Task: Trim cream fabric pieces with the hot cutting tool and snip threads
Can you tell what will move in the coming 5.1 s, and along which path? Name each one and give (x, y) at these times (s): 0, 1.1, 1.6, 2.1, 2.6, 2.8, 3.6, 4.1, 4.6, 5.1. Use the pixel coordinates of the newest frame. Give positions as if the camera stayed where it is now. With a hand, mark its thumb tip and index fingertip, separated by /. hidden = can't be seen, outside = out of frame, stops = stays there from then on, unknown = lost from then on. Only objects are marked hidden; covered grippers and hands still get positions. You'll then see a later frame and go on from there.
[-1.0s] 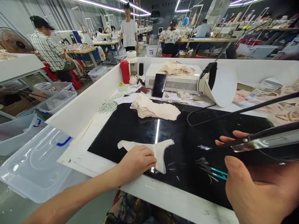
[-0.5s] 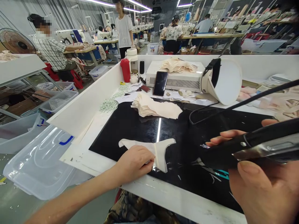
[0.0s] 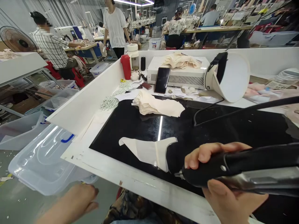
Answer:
black hot cutting tool: (243, 170) (235, 165) (238, 166) (234, 167) (232, 167) (231, 166) (231, 166) (230, 164) (231, 163) (229, 161)
right hand: (207, 177)/(228, 149) (193, 166)/(207, 149) (196, 166)/(211, 149) (195, 167)/(208, 151) (195, 166)/(209, 150) (196, 166)/(212, 150) (195, 165)/(214, 147) (197, 164)/(215, 144) (192, 159)/(208, 147) (192, 158)/(209, 141)

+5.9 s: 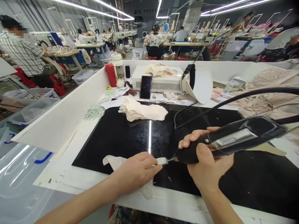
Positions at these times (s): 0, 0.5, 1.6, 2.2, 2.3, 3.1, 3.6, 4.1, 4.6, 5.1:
black hot cutting tool: (225, 141) (216, 135) (212, 133) (220, 138) (222, 140) (212, 136) (212, 134) (212, 135) (209, 142) (216, 142)
left hand: (155, 171)/(162, 168) (159, 166)/(165, 160) (159, 165)/(165, 159) (157, 166)/(163, 161) (156, 167)/(160, 163) (153, 167)/(158, 165) stops
right hand: (195, 140)/(209, 130) (183, 138)/(199, 128) (183, 135)/(198, 127) (187, 141)/(201, 132) (187, 142)/(202, 133) (182, 139)/(195, 129) (182, 137)/(195, 128) (183, 138)/(195, 130) (180, 145)/(192, 134) (185, 143)/(199, 134)

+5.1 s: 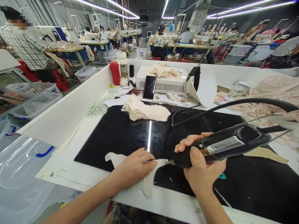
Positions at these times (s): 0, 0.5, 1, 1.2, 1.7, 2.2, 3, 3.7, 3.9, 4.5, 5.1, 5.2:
black hot cutting tool: (221, 145) (220, 146) (223, 154) (224, 157) (223, 159) (208, 140) (201, 137) (201, 145) (202, 146) (194, 138) stops
cream fabric piece: (138, 167) (136, 161) (137, 157) stops
left hand: (153, 167)/(158, 164) (142, 163)/(152, 159) (142, 161)/(151, 159) (144, 161)/(152, 158) (158, 190)/(158, 162) (158, 192)/(157, 163) (156, 191)/(157, 162) (151, 188)/(153, 167) (150, 189)/(152, 168) (150, 189)/(152, 169) (151, 190)/(153, 169) (149, 185)/(152, 168)
right hand: (189, 144)/(204, 136) (186, 145)/(203, 138) (185, 150)/(203, 141) (184, 152)/(201, 144) (185, 155)/(203, 146) (177, 139)/(192, 131) (172, 136)/(188, 129) (167, 144)/(186, 137) (168, 146)/(186, 138) (165, 138)/(180, 130) (167, 140)/(182, 132) (167, 139)/(182, 131)

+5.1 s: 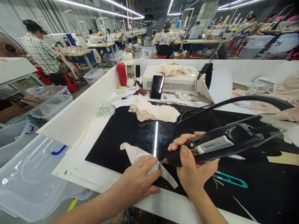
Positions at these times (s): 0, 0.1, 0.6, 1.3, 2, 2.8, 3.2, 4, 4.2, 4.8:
black hot cutting tool: (214, 144) (212, 143) (240, 142) (235, 159) (237, 160) (236, 161) (229, 148) (212, 140) (211, 142) (231, 158)
cream fabric piece: (145, 159) (145, 158) (150, 155) (148, 159) (145, 156) (143, 155) (143, 154) (143, 155) (143, 159) (156, 167)
left hand: (161, 194)/(163, 172) (159, 188)/(162, 170) (149, 167)/(152, 159) (150, 171)/(149, 166) (160, 177)/(165, 174) (158, 176)/(163, 171) (159, 176)/(163, 171) (157, 176)/(163, 171) (157, 179)/(164, 173) (161, 183)/(162, 173)
right hand: (180, 143)/(197, 135) (179, 142)/(196, 134) (200, 142)/(217, 133) (195, 158)/(210, 146) (194, 160)/(208, 147) (193, 160)/(208, 147) (193, 149)/(206, 138) (182, 140)/(195, 131) (181, 143)/(196, 134) (190, 161)/(202, 146)

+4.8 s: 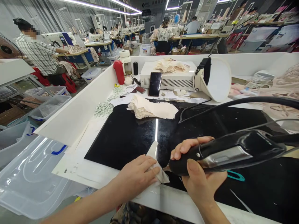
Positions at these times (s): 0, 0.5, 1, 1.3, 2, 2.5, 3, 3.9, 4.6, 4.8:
black hot cutting tool: (225, 152) (226, 154) (222, 148) (213, 145) (215, 146) (215, 150) (217, 149) (204, 138) (221, 131) (236, 123)
cream fabric piece: (154, 164) (153, 164) (153, 163) (153, 163) (156, 174) (151, 178) (153, 179) (154, 172) (154, 169) (157, 172)
left hand: (160, 179)/(161, 170) (156, 180)/(161, 170) (156, 179)/(161, 170) (156, 180)/(159, 169) (163, 192)/(163, 173) (152, 166)/(155, 164) (151, 180)/(157, 168) (152, 180)/(157, 168) (152, 166)/(156, 160) (161, 172)/(162, 167)
right hand: (186, 156)/(197, 141) (185, 156)/(198, 142) (186, 152)/(199, 139) (179, 148)/(193, 136) (178, 149)/(192, 138) (181, 152)/(194, 139) (180, 152)/(193, 139) (174, 139)/(186, 131) (185, 137)/(203, 126) (192, 139)/(207, 127)

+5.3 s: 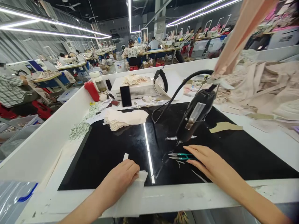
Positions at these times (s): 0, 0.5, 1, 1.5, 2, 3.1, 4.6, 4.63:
cream fabric piece: (133, 190) (134, 192) (139, 198) (140, 196) (137, 195) (136, 197) stops
teal thread snips: (180, 157) (188, 160) (159, 178) (161, 175) (153, 188) (149, 190) stops
left hand: (135, 174)/(136, 178) (139, 179)/(138, 181) (145, 189)/(145, 189) (149, 190)/(146, 189) (145, 194)/(147, 191) (142, 193)/(145, 194) (144, 195)/(150, 196) (144, 194)/(150, 196)
right hand: (188, 161)/(183, 149) (191, 167)/(194, 169) (148, 184)/(150, 187) (158, 176)/(151, 180) (159, 189)/(151, 186) (155, 190)/(148, 191) (154, 192)/(150, 195) (155, 192)/(149, 195)

